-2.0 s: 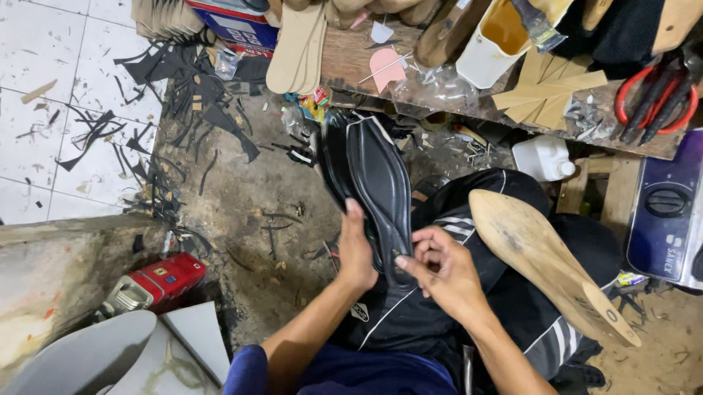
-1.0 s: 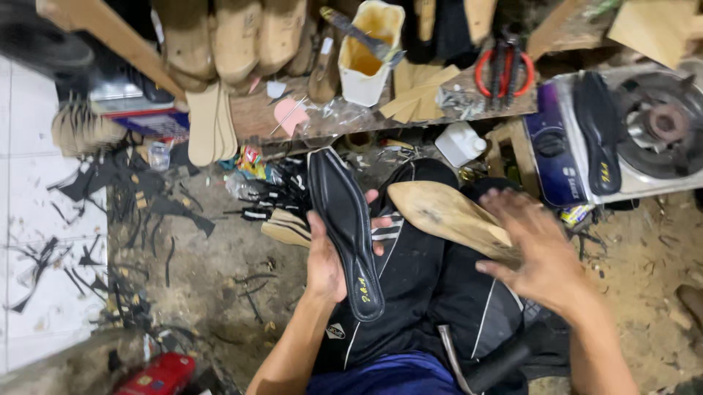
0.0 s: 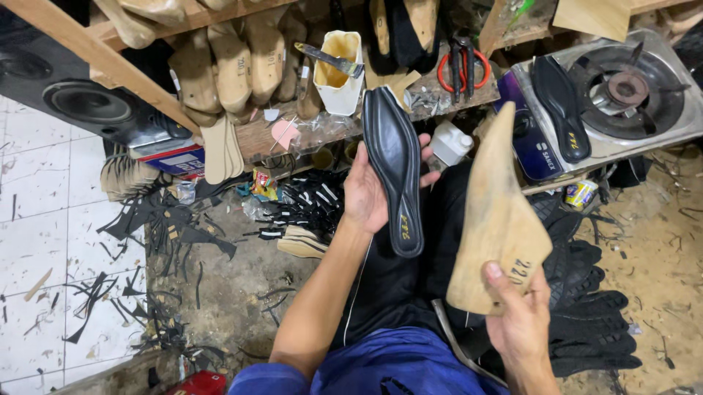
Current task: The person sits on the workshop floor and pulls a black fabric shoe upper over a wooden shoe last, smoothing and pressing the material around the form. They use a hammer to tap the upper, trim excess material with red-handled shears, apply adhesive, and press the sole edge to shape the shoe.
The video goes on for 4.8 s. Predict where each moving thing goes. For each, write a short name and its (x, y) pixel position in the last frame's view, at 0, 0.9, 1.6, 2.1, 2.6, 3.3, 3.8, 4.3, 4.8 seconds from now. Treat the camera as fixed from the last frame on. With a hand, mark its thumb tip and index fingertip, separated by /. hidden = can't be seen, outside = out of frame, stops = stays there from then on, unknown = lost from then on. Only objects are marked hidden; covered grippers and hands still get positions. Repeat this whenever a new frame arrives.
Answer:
black insole with gold lettering and tan underside: (395, 167) (397, 149) (396, 155) (396, 152) (401, 154) (420, 174) hidden hidden hidden
wooden shoe last marked 2201: (497, 225) (501, 222) (502, 223) (501, 222) (496, 221) (452, 212) (445, 210) (413, 185) (421, 179)
left hand: (361, 142)/(410, 129) (362, 124)/(407, 110) (360, 128)/(401, 116) (361, 128)/(406, 112) (369, 130)/(416, 116) (410, 179)/(437, 158) (433, 193)/(435, 163) (380, 140)/(429, 146) (418, 160)/(414, 133)
right hand: (491, 270)/(500, 241) (497, 265)/(511, 236) (497, 265)/(511, 236) (496, 264)/(509, 236) (493, 264)/(506, 235) (449, 261)/(465, 234) (442, 264)/(457, 234) (436, 260)/(448, 217) (456, 259)/(474, 212)

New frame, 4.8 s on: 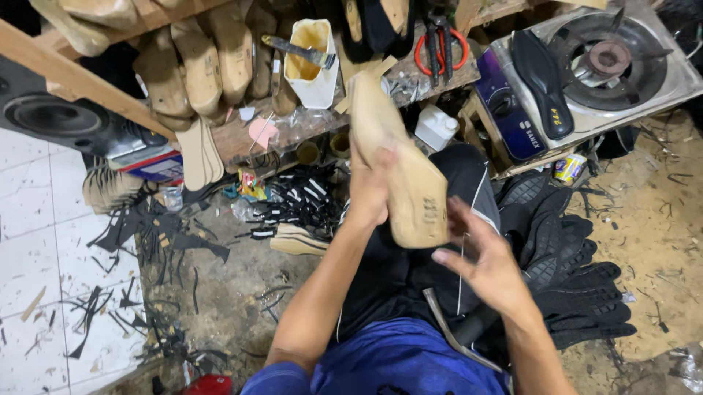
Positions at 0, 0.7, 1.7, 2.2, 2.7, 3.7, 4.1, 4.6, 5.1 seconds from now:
black insole with gold lettering and tan underside: hidden (424, 168) (423, 171) (425, 181) (414, 183) (428, 180) (430, 180) stops
wooden shoe last marked 2201: (400, 170) (468, 178) (422, 188) (421, 196) (411, 198) (426, 196) (430, 196) stops
left hand: (397, 150)/(391, 122) (460, 166)/(467, 126) (385, 190)/(374, 159) (375, 200)/(365, 168) (363, 199)/(353, 167) (380, 196)/(369, 164) (383, 193)/(373, 162) (387, 197)/(378, 166) (387, 200)/(377, 168)
right hand: (443, 247)/(458, 198) (464, 208)/(454, 180) (451, 202)/(426, 175) (489, 195)/(507, 185) (481, 199)/(489, 196) (497, 197)/(501, 193) (505, 195)/(508, 192) (454, 88)/(453, 85) (410, 82)/(410, 74)

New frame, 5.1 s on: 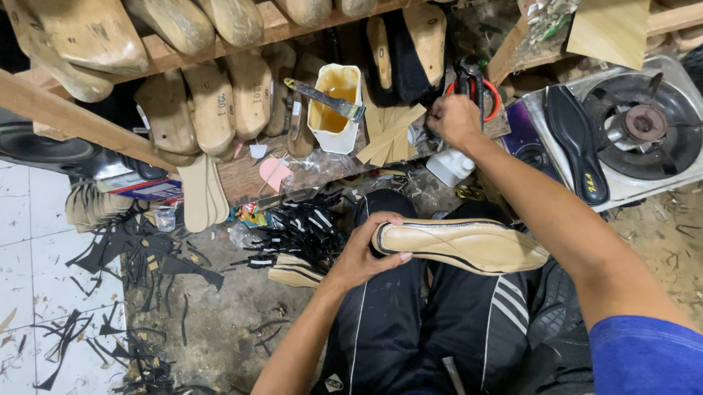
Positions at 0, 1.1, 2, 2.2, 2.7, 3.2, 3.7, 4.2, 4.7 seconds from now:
black insole with gold lettering and tan underside: (462, 244) (482, 234) (475, 234) (473, 231) (462, 236) (470, 230) (467, 231) (467, 230) (460, 235)
wooden shoe last marked 2201: (461, 261) (467, 249) (474, 251) (457, 248) (456, 253) (460, 245) (468, 242) (469, 242) (458, 252)
cobbler's hammer with black handle: (483, 384) (483, 384) (483, 384) (483, 384) (471, 307) (445, 253) (421, 269) (414, 261) (445, 286)
left hand: (409, 258)/(399, 222) (411, 244)/(399, 206) (405, 241)/(396, 200) (406, 242)/(396, 204) stops
right hand: (430, 121)/(431, 113) (404, 219)/(404, 211) (393, 232)/(387, 219) (434, 269)/(432, 244) (484, 336)/(484, 310) (428, 263)/(430, 240) (422, 276)/(436, 257) (413, 272)/(430, 247) (445, 308)/(458, 285)

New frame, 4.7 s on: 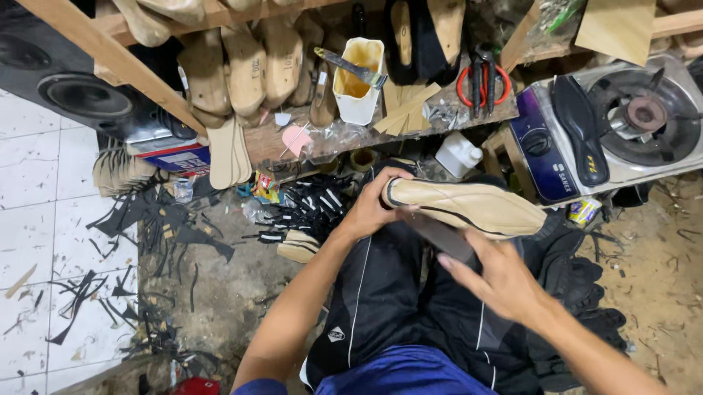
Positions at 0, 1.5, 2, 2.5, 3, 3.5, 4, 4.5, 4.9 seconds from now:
black insole with gold lettering and tan underside: (466, 205) (454, 216) (455, 213) (463, 207) (474, 138) (468, 179) (463, 176) (473, 196) (481, 209)
wooden shoe last marked 2201: (464, 222) (453, 228) (454, 225) (465, 223) (474, 231) (458, 262) (457, 261) (459, 277) (463, 291)
cobbler's hammer with black handle: (450, 241) hidden hidden hidden hidden hidden hidden (498, 370) (498, 370)
red-handled shears: (483, 81) (484, 81) (504, 71) (547, 96) (541, 305) (525, 331) (525, 327) (539, 293) (534, 283)
left hand: (414, 212)/(409, 178) (472, 255)/(523, 224) (473, 254)/(526, 223) (483, 249)/(528, 213) (459, 214)/(505, 195) (434, 188)/(506, 211) (434, 198)/(486, 196) (470, 233)/(465, 215) (478, 246)/(480, 221)
right hand: (448, 266)/(462, 247) (455, 94)/(466, 79) (478, 94)/(491, 67) (543, 129)/(562, 115) (474, 343)/(495, 282) (453, 368)/(481, 310) (449, 363)/(480, 309) (494, 305)/(506, 294) (496, 288)/(515, 265)

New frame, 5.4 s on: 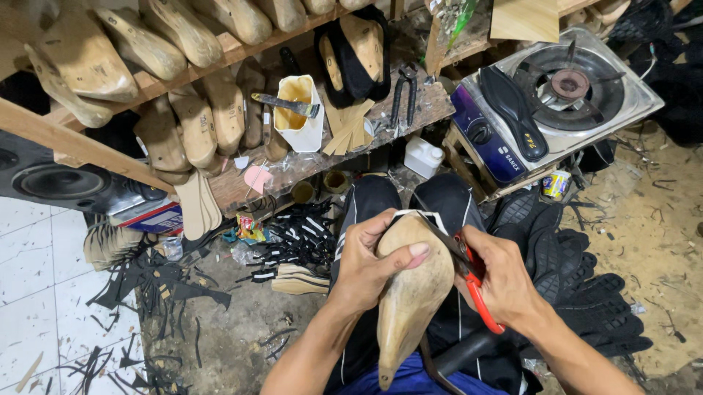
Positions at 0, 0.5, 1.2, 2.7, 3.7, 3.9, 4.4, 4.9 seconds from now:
wooden shoe last marked 2201: (413, 287) (403, 286) (387, 259) (300, 184) (308, 174) (289, 161) (290, 161) (313, 180)
red-handled shears: (466, 263) (469, 262) (490, 268) (434, 254) (428, 241) (434, 196) (410, 85) (414, 81)
left hand: (424, 250)/(423, 228) (425, 261)/(424, 239) (363, 203)/(359, 184) (387, 228)/(361, 199) (383, 221)/(361, 192) (359, 202)/(336, 177) (343, 185)/(328, 168) (368, 200)/(353, 180)
right hand: (456, 269)/(472, 259) (464, 272)/(478, 263) (460, 314)/(456, 290) (412, 269)/(429, 252) (422, 250)/(431, 250) (423, 193)/(432, 195) (413, 91)/(420, 80) (425, 153)/(416, 160)

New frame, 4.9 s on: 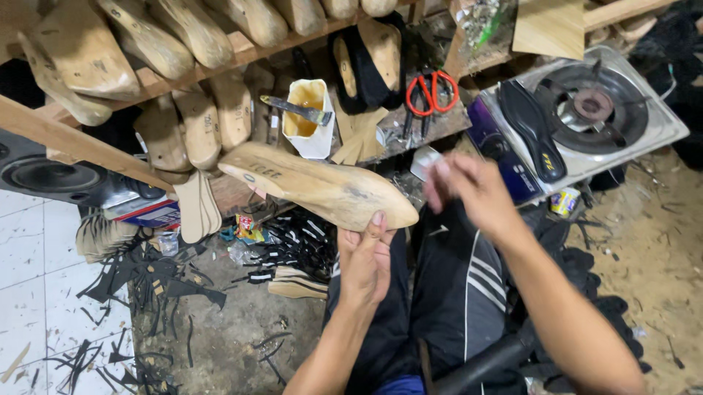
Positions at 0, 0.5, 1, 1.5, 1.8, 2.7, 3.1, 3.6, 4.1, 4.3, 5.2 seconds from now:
wooden shoe last marked 2201: (321, 189) (396, 244) (405, 229) (405, 234) (407, 235) (411, 241) stops
cobbler's hammer with black handle: (478, 371) (478, 371) (478, 371) (478, 371) outside (511, 391) stops
black fabric shoe upper: hidden hidden hidden hidden hidden (568, 280) (548, 285) (549, 339) (567, 348) outside (532, 259)
black fabric shoe upper: hidden hidden hidden hidden hidden hidden hidden (498, 275) (515, 277) (534, 283) hidden
left hand: (379, 217)/(364, 193) (445, 265)/(444, 254) (327, 238)/(317, 226) (340, 239)/(336, 226) (338, 236)/(340, 223) (429, 291)/(429, 273) (563, 352)/(591, 299) (546, 358)/(557, 353) (526, 349)/(534, 340) (508, 356)/(523, 342) (406, 320)/(401, 304)
right hand: (441, 170)/(430, 176) (463, 266)/(469, 261) (478, 234)/(483, 235) (451, 338)/(458, 323) (465, 377)/(475, 369) (557, 287)/(556, 293) (582, 299)/(591, 290) (531, 273)/(537, 264) (537, 283)/(541, 265) (558, 287)/(572, 275) (580, 266)/(575, 247)

